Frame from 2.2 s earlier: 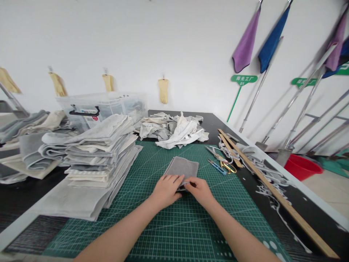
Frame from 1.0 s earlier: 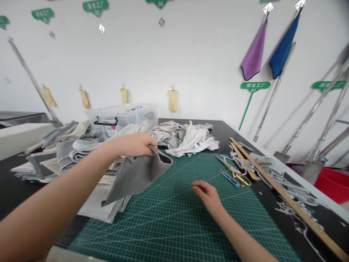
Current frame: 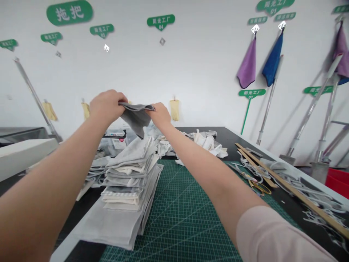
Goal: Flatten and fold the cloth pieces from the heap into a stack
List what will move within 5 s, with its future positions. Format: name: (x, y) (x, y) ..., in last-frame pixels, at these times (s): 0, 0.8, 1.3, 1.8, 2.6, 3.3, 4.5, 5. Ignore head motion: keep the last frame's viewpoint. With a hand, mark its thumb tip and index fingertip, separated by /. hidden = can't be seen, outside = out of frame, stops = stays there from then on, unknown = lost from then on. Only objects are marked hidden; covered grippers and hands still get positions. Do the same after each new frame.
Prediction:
dark grey folded cloth: (136, 119) (138, 132) (132, 117) (134, 153) (131, 153) stops
crumpled grey cloth: hidden hidden hidden hidden (182, 149) (182, 149) (184, 139) (192, 145)
left hand: (124, 108)/(127, 106) (116, 113)/(115, 108) (113, 98)/(110, 95) unknown
right hand: (148, 111)/(148, 114) (149, 117)/(147, 119) (145, 104)/(147, 105) (152, 164)/(148, 158) (200, 182)/(195, 182) (198, 178)/(193, 179) stops

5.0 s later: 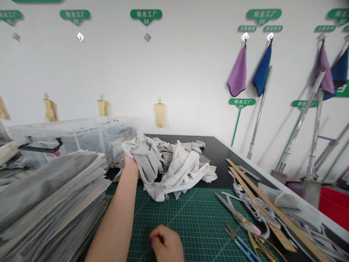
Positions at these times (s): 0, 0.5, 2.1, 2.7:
crumpled grey cloth: (158, 170) (171, 190) (148, 257) hidden
right hand: (157, 236)/(148, 239) (174, 212)/(180, 195) outside/(151, 261) outside

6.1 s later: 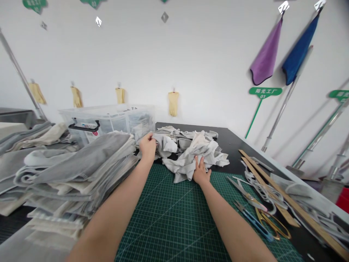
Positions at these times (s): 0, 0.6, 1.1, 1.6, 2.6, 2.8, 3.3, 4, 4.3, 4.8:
light grey cloth with white reverse: (151, 155) (141, 167) outside outside outside hidden hidden hidden hidden hidden
right hand: (195, 170)/(197, 157) (203, 187)/(207, 174) outside outside unknown

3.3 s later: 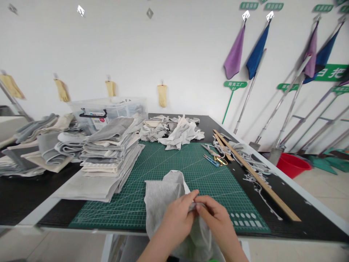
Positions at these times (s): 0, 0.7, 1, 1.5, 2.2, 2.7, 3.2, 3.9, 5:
light grey cloth with white reverse: (173, 205) (166, 204) (166, 197) (161, 203) (169, 136) (174, 188) (173, 200) (174, 191) (174, 193)
left hand: (193, 210)/(199, 192) (154, 174)/(154, 178) (158, 166)/(157, 166) (130, 149)/(128, 145) (137, 104)/(136, 102) (139, 196)/(140, 197) (145, 166)/(147, 165) (156, 157)/(154, 150) (162, 167)/(164, 166)
right hand: (199, 206)/(194, 203) (190, 210)/(185, 210) (170, 233)/(164, 207) (189, 218)/(186, 227) (219, 114)/(216, 116) (216, 214)/(216, 219) (192, 171)/(191, 169) (193, 157)/(193, 155) (184, 167)/(182, 158)

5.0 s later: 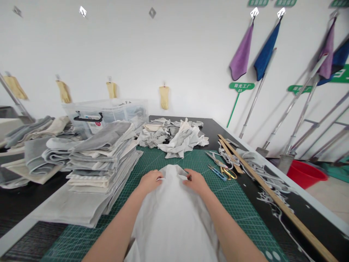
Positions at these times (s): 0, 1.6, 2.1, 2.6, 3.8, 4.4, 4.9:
light grey cloth with white reverse: (173, 216) (174, 200) (176, 190) (177, 191) (177, 191) (177, 196) (178, 228)
left hand: (161, 181)/(163, 180) (149, 157)/(149, 159) (156, 166)/(154, 152) (139, 223)/(146, 210) (135, 222)/(141, 214) (131, 238)/(137, 237) outside
right hand: (186, 182)/(184, 171) (200, 157)/(199, 158) (196, 166)/(197, 154) (215, 250)/(208, 232) (226, 239)/(220, 232) (237, 248)/(234, 238) unknown

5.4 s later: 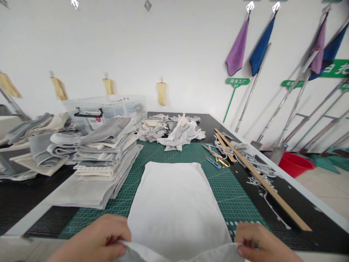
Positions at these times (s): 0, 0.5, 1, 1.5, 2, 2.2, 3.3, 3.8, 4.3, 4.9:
light grey cloth with white reverse: (177, 211) (176, 185) (175, 186) (175, 185) (173, 183) (172, 183) (171, 191) (171, 201) (173, 207) (174, 177)
left hand: (126, 245)/(122, 251) (147, 161)/(148, 160) (153, 166)/(151, 162) (151, 166)/(150, 167) (151, 163)/(149, 162) (150, 163)/(148, 164) (148, 213)/(149, 212) (136, 237)/(151, 229) (140, 235)/(145, 234) (160, 161)/(160, 159)
right hand: (237, 245)/(241, 256) (206, 165)/(206, 167) (203, 166)/(203, 167) (204, 165)/(203, 168) (202, 164)/(201, 166) (195, 169)/(194, 169) (180, 250)/(174, 225) (201, 248)/(188, 245) (212, 248)/(203, 242) (193, 161)/(190, 158)

